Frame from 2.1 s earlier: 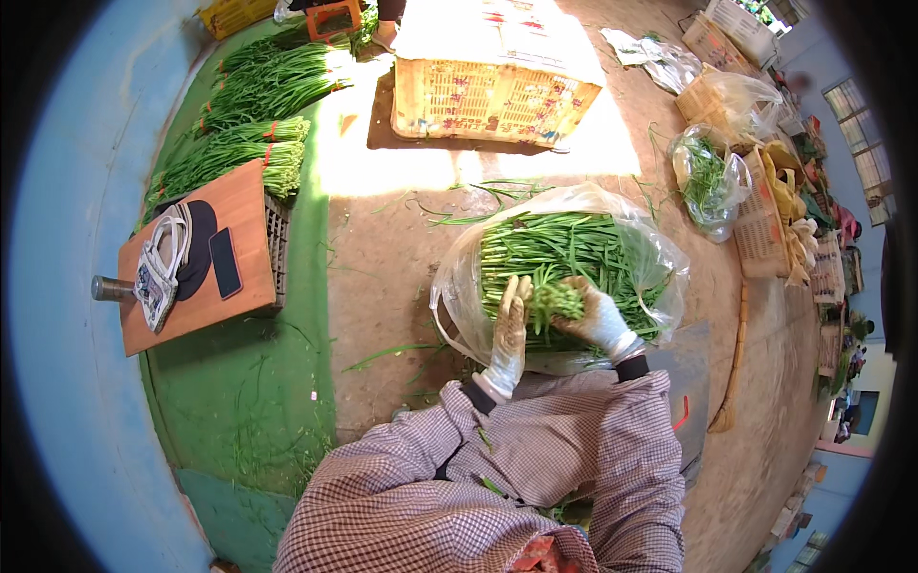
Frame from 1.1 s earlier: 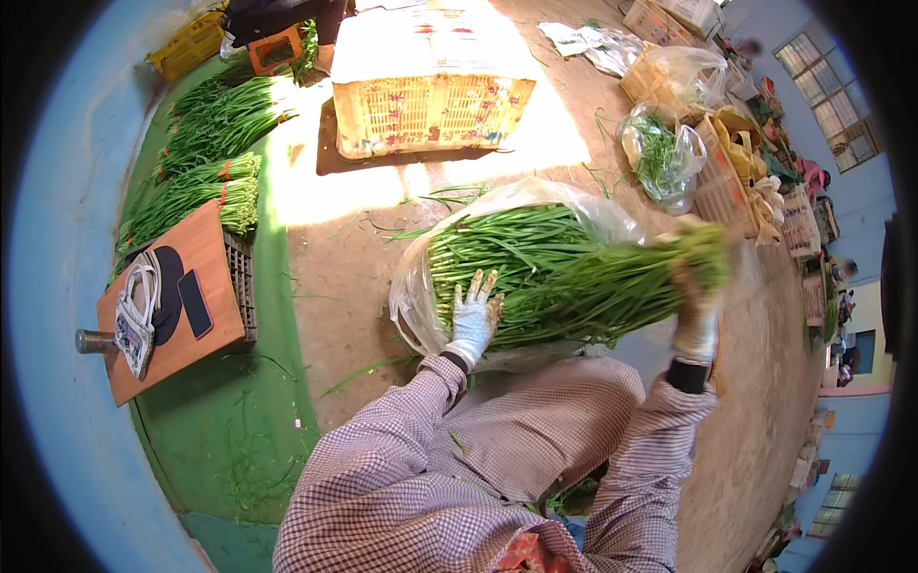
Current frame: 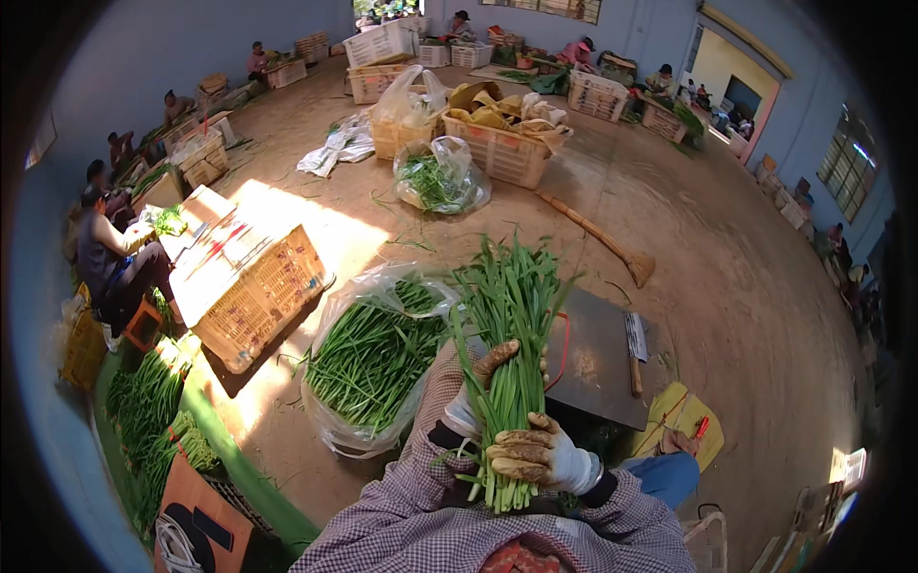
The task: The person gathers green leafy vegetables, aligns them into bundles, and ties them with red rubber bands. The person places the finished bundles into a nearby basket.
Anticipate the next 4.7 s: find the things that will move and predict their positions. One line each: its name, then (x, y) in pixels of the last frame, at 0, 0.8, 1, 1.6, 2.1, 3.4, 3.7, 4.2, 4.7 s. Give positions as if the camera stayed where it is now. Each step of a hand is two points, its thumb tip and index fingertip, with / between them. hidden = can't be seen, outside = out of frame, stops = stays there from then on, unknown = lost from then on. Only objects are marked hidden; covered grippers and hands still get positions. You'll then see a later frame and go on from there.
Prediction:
bunch of green garlic chives: (509, 365) (673, 320) (654, 334) (629, 313) (617, 311) (626, 325) (564, 325) (529, 346) (531, 338)
left hand: (496, 341)/(538, 336) (648, 378)/(655, 354) (641, 366)/(643, 348) (632, 337)/(633, 328) (621, 327)/(620, 317) (637, 394)/(633, 347) (581, 351)/(580, 332) (532, 336)/(534, 330) (540, 369)/(540, 350)
right hand: (512, 471)/(494, 464) (657, 355)/(670, 326) (674, 362)/(664, 349) (660, 357)/(671, 349) (622, 389)/(634, 386) (622, 340)/(641, 325) (614, 395)/(647, 358) (591, 438)/(633, 411) (546, 380)/(553, 360)

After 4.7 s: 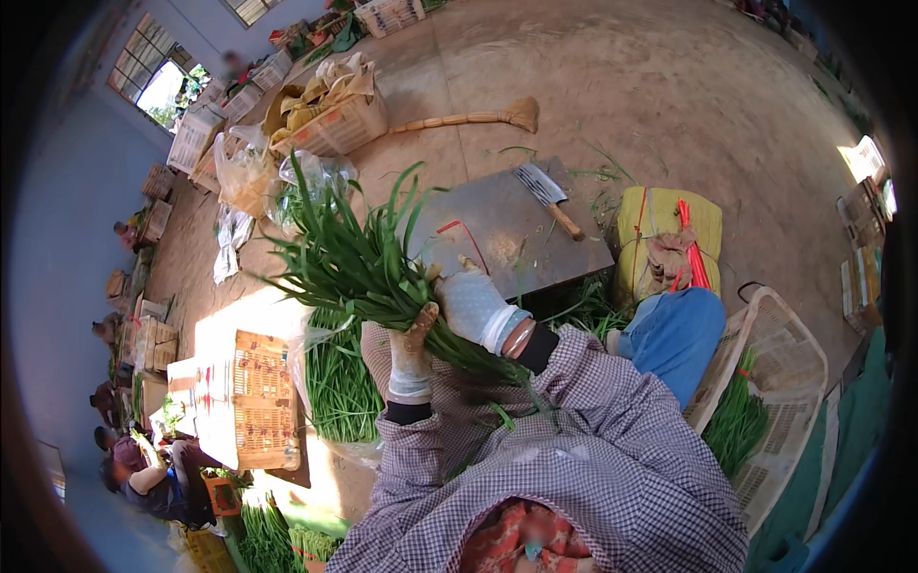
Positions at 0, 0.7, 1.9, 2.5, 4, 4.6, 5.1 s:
bunch of green garlic chives: (394, 294) (366, 385) (388, 401) (381, 398) (386, 380) (377, 385) (376, 388)
left hand: (424, 311)/(414, 294) (331, 399)/(324, 365) (341, 402)/(339, 370) (330, 397)/(323, 370) (331, 388)/(331, 365) (319, 394)/(313, 369) (318, 392)/(313, 369)
right hand: (440, 314)/(437, 290) (479, 339)/(485, 337) (504, 365)/(500, 364) (523, 338)/(518, 337) (494, 379)/(487, 362) (533, 358)/(520, 357) (521, 348)/(510, 352)

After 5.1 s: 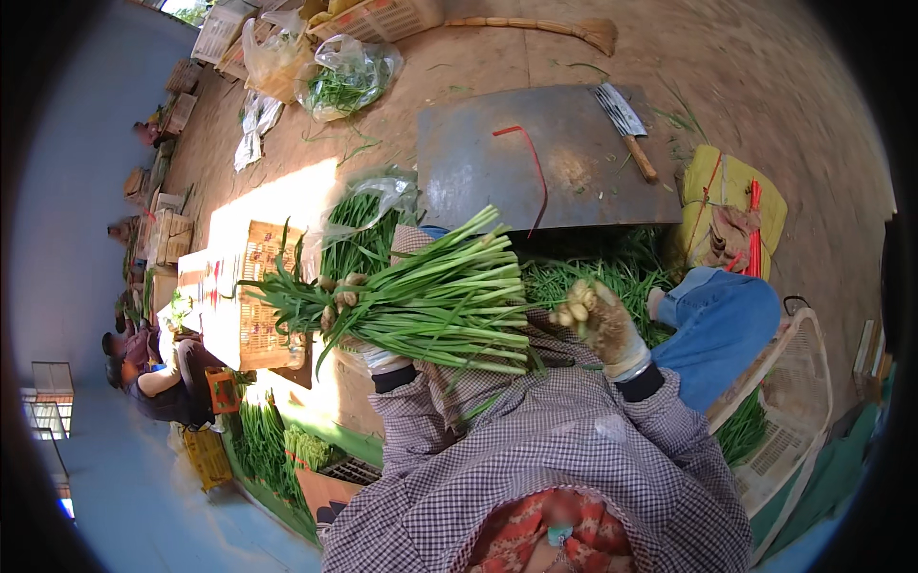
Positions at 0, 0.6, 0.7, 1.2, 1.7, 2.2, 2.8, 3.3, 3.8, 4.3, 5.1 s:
bunch of green garlic chives: (399, 305) (414, 298) (405, 299) (403, 291) (405, 288) (404, 283) (386, 288) (388, 266) (392, 251) stops
left hand: (330, 305)/(327, 277) (339, 300)/(339, 270) (336, 301)/(333, 272) (337, 295)/(339, 261) (334, 291)/(337, 263) (342, 288)/(344, 254) (320, 297)/(328, 266) (328, 290)/(337, 267) (346, 279)/(348, 267) (358, 282)/(358, 268) (364, 280)/(367, 268)
right hand: (579, 293)/(564, 294) (541, 320)/(524, 318) (570, 320)/(554, 327) (527, 305)/(517, 294) (532, 320)/(518, 306) (513, 315)/(494, 286) (564, 302)/(557, 288) (525, 259)/(523, 241) (483, 263)/(478, 237) (562, 304)/(570, 279) (469, 254)/(476, 210)

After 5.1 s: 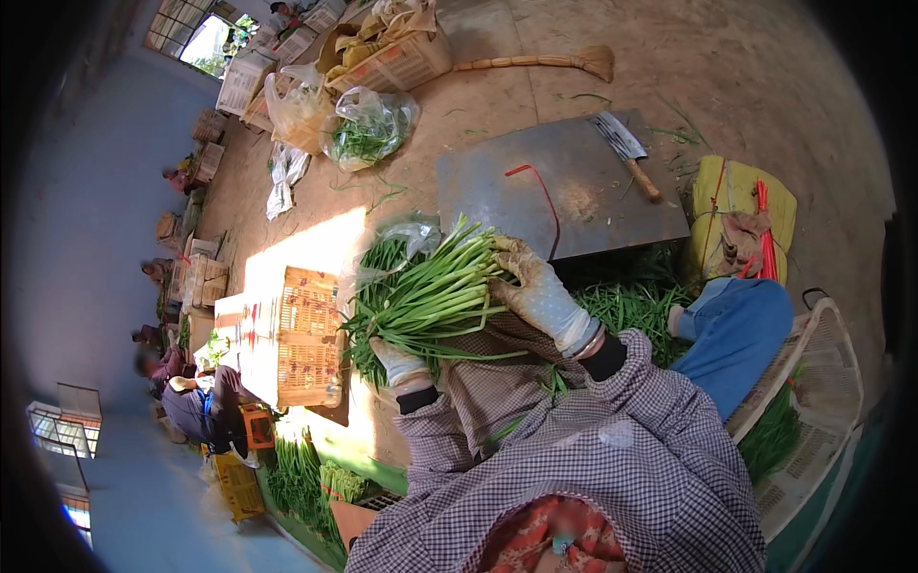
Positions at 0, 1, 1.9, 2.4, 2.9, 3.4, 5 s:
bunch of green garlic chives: (420, 297) (426, 302) (429, 315) (434, 321) (428, 327) (425, 330) (433, 331)
left hand: (395, 317)/(398, 306) (383, 324)/(390, 298) (371, 328)/(379, 295) (370, 321)/(373, 308) (369, 322)/(369, 295) (367, 322)/(367, 290) (374, 323)/(375, 286)
right hand: (485, 286)/(489, 247) (525, 310)/(527, 295) (507, 310)/(501, 294) (527, 286)/(524, 273) (597, 252)/(590, 239) (556, 264)/(549, 264) (511, 325)/(507, 307)

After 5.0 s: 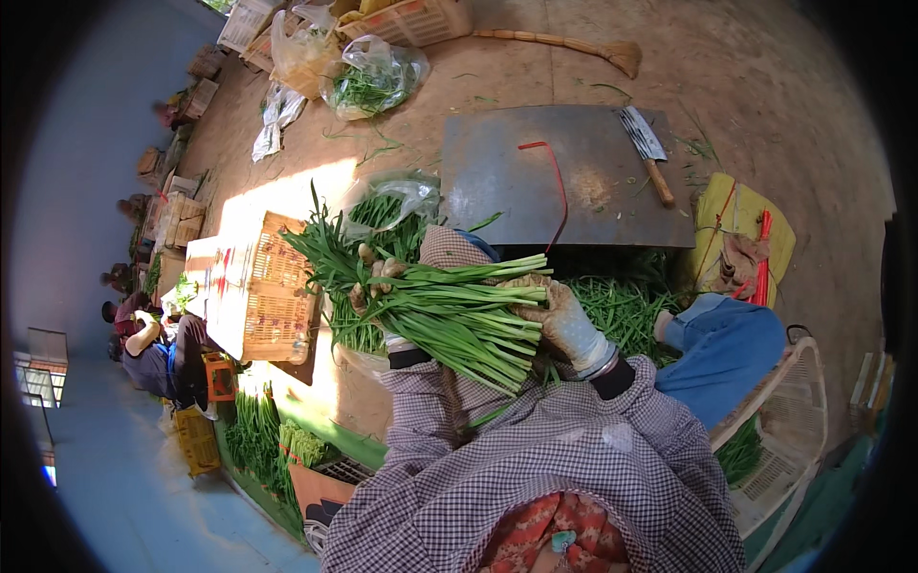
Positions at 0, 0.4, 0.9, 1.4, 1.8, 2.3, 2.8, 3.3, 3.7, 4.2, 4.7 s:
bunch of green garlic chives: (423, 302) (424, 300) (422, 294) (426, 294) (427, 294) (430, 288) (425, 288) (428, 291) (421, 289) (416, 268) (409, 261)
left hand: (360, 287)/(366, 246) (362, 293)/(365, 250) (361, 290)/(369, 252) (363, 292)/(369, 257) (362, 295)/(368, 253) (361, 290)/(367, 250) (359, 289)/(361, 249) (364, 289)/(367, 247) (355, 293)/(362, 260) (369, 278)/(380, 256) (373, 278)/(377, 262)
right hand: (513, 308)/(509, 288) (544, 294)/(536, 278) (530, 294)/(532, 270) (550, 315)/(542, 294) (539, 293)/(539, 278) (545, 322)/(542, 294) (558, 324)/(549, 309) (523, 307)/(519, 292) (595, 312)/(581, 307) (543, 275)/(531, 271) (574, 232)/(561, 230)

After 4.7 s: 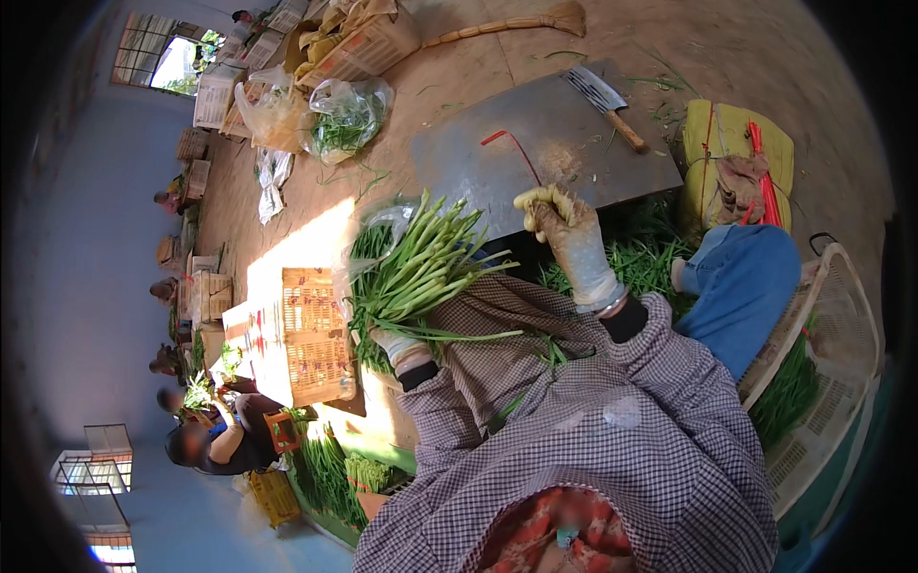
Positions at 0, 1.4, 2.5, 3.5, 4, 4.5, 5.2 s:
bunch of green garlic chives: (412, 279) (408, 271) (388, 292) (529, 128) (612, 152) (610, 151) (593, 161)
left hand: (382, 304)/(384, 288) (376, 306)/(383, 287) (340, 292)/(342, 254) (511, 100)/(546, 83) (590, 180)/(585, 186) (631, 232)/(610, 211) (631, 224)/(634, 228)
right hand: (525, 212)/(515, 214) (553, 218)/(550, 218) (521, 279)/(506, 248) (571, 270)/(569, 247) (627, 226)/(618, 228) (624, 230)/(620, 225) (614, 273)/(642, 229)

